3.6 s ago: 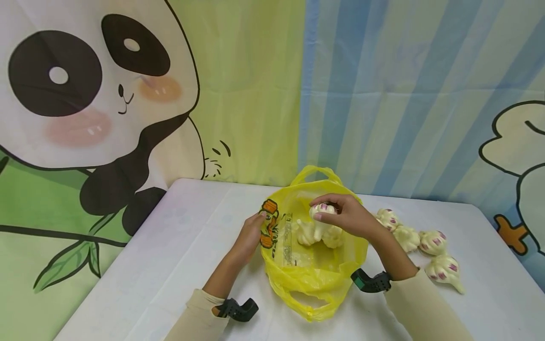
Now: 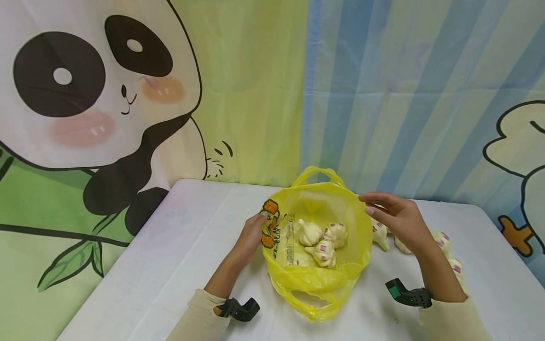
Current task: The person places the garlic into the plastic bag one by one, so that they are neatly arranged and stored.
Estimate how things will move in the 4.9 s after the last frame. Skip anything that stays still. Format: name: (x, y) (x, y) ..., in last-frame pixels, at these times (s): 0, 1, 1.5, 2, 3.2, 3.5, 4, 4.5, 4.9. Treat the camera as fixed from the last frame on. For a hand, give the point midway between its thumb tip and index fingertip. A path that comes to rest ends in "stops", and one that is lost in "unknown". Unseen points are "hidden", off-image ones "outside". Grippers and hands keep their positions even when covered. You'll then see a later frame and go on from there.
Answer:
white garlic bulb with purple marks: (379, 233) (379, 233) (378, 231) (379, 233) (381, 219) (381, 208) (375, 192) (356, 190) (332, 200)
right hand: (364, 204) (374, 217) (372, 221) (370, 226) (376, 211) (379, 201) (374, 185) (353, 187) (327, 197)

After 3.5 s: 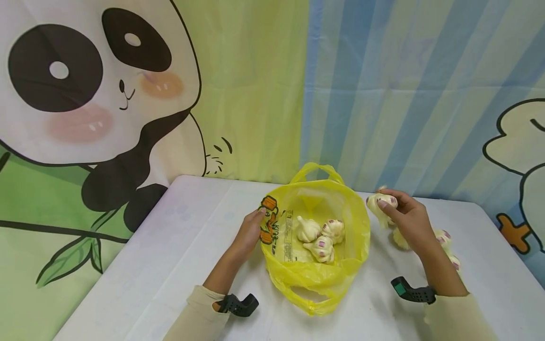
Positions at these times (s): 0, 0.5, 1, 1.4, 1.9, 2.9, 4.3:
white garlic bulb with purple marks: (381, 206) (376, 189) (356, 187) (332, 197) (319, 199) (318, 204) (323, 212)
right hand: (379, 198) (374, 182) (353, 184) (327, 194) (311, 198) (307, 203) (314, 206)

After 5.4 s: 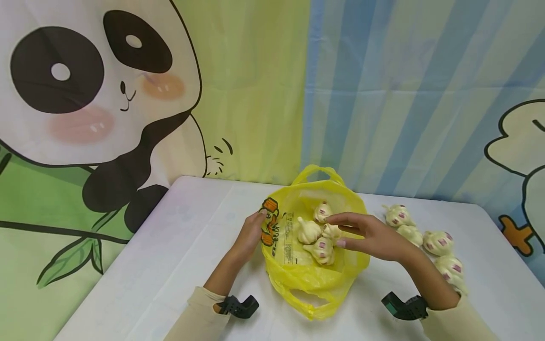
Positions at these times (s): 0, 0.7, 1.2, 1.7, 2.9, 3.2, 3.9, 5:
right hand: (332, 231) (365, 235) (385, 244) (407, 247) (461, 253) (456, 257) (448, 265) (449, 265)

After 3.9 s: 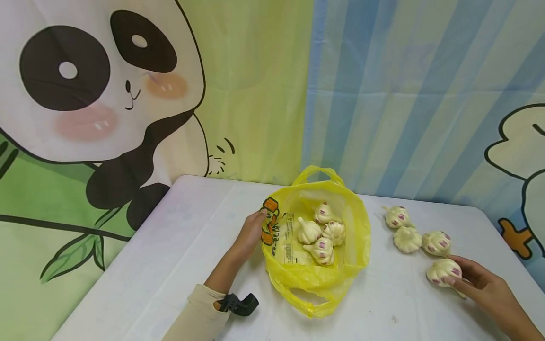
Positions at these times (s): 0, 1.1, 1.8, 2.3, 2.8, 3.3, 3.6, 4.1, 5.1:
white garlic bulb with purple marks: (445, 273) (444, 273) (440, 272) (437, 271) (425, 263) (416, 250) (410, 243) (395, 233) (348, 215)
right hand: (448, 267) (448, 267) (443, 266) (438, 266) (425, 258) (416, 246) (412, 239) (394, 229) (346, 212)

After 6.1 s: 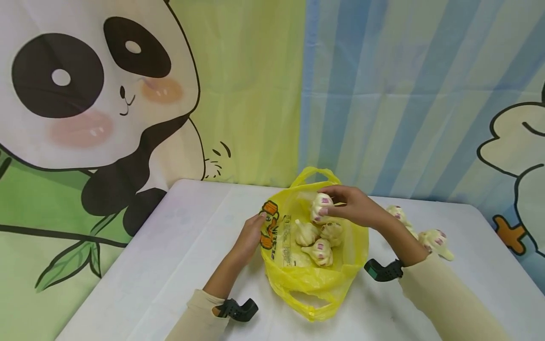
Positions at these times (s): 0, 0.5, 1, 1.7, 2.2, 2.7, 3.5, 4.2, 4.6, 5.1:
white garlic bulb with purple marks: (322, 207) (307, 205) (294, 207) (285, 218) (291, 220) stops
right hand: (317, 204) (300, 203) (288, 205) (289, 208) (297, 208) (302, 204) (330, 195) (361, 187) (373, 197) (391, 208)

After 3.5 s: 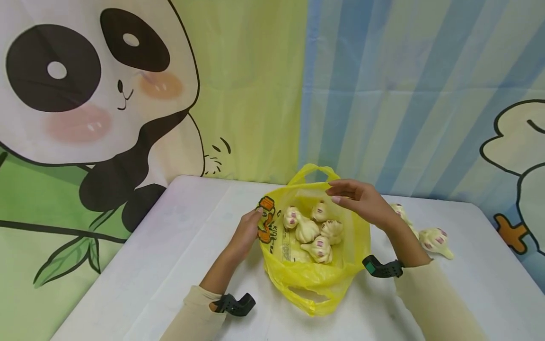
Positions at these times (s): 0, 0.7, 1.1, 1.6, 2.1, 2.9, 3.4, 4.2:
right hand: (331, 193) (362, 185) (374, 195) (392, 206) (408, 212) (405, 220) (412, 222) (407, 228)

